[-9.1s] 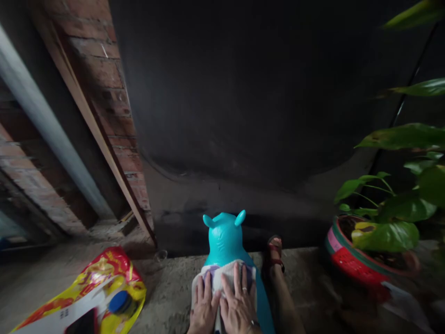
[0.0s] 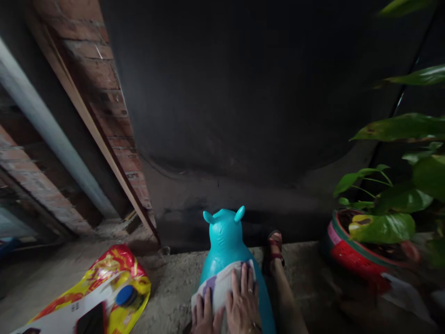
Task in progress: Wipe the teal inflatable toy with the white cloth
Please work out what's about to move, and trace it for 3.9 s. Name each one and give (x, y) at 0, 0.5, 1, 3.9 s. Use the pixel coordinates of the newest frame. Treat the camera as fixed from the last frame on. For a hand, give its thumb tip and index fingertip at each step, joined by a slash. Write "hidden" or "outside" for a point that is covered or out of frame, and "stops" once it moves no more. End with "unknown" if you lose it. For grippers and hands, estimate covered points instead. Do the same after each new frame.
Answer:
white cloth with purple stripes: (223, 292) (224, 293) (225, 296) (226, 326)
right hand: (233, 281)/(236, 263) (235, 281)/(241, 263) (235, 274)/(237, 258) outside/(243, 321)

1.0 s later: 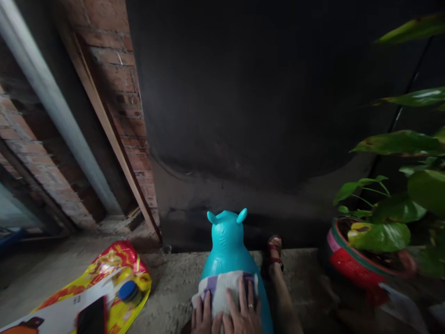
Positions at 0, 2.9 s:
white cloth with purple stripes: (225, 296) (226, 324)
left hand: (215, 316)/(213, 298) (229, 303)/(222, 289)
right hand: (236, 274)/(239, 259) outside/(242, 321)

